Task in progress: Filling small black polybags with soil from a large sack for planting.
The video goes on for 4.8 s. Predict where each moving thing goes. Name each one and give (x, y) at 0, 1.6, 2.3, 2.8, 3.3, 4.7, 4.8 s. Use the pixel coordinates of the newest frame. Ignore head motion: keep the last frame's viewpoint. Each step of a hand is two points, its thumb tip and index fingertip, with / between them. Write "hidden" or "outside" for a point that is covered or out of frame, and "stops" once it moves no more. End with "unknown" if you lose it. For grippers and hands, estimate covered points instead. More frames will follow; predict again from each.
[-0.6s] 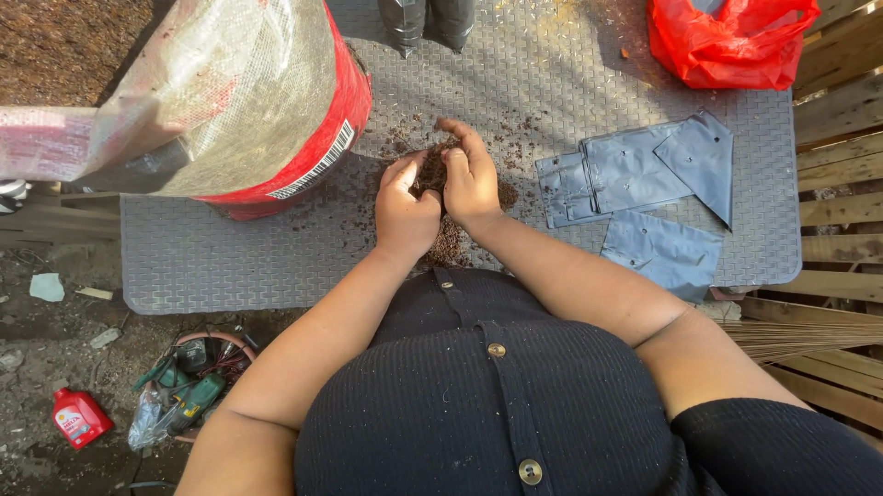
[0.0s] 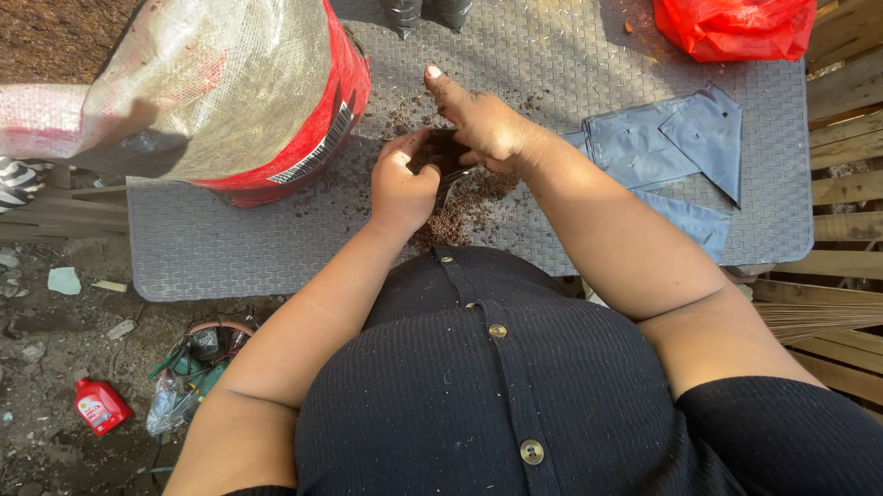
small black polybag: (444, 157) (436, 184) (446, 176) (449, 160) (437, 189) (430, 179) (429, 176)
handful of brown soil: hidden hidden outside (415, 27) (448, 131) hidden hidden
left hand: (430, 168)/(425, 133) (423, 184)/(435, 169) (427, 186)/(440, 170) (443, 180)/(435, 136) (439, 177)/(438, 140) (405, 183)/(408, 153) (407, 183)/(407, 153)
right hand: (439, 78)/(439, 87) (157, 77)/outside outside outside (437, 131)/(440, 122) (459, 159)/(475, 155) (459, 157)/(476, 153)

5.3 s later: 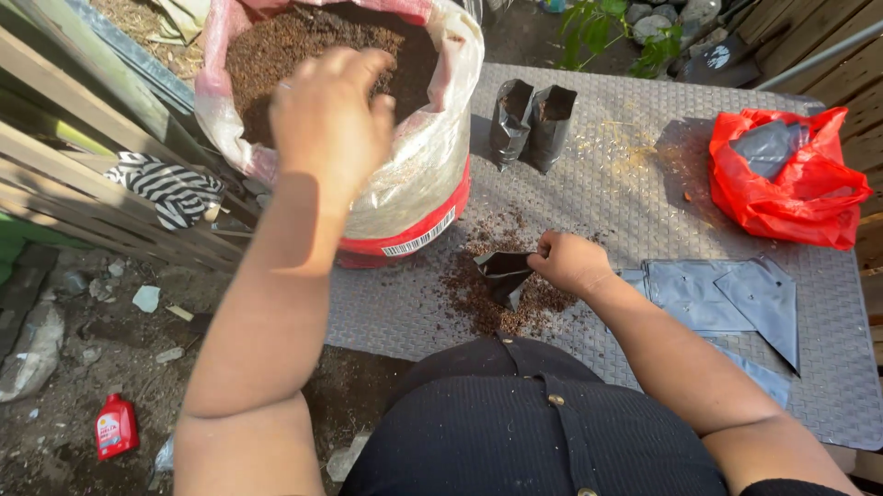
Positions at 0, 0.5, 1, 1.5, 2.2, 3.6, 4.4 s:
handful of brown soil: hidden hidden hidden hidden hidden (443, 71) (545, 238)
left hand: (400, 106)/(390, 62) (379, 105)/(333, 29) (496, 277)/(475, 246) (489, 266)/(481, 248) (492, 270)/(494, 255) (493, 280)/(504, 279) (492, 280)/(499, 274)
right hand: (534, 256)/(547, 254) (536, 256)/(548, 256) (535, 262)/(547, 264) (537, 266)/(548, 269) (519, 206)/(532, 198) (429, 68)/(442, 72) (538, 238)/(541, 222)

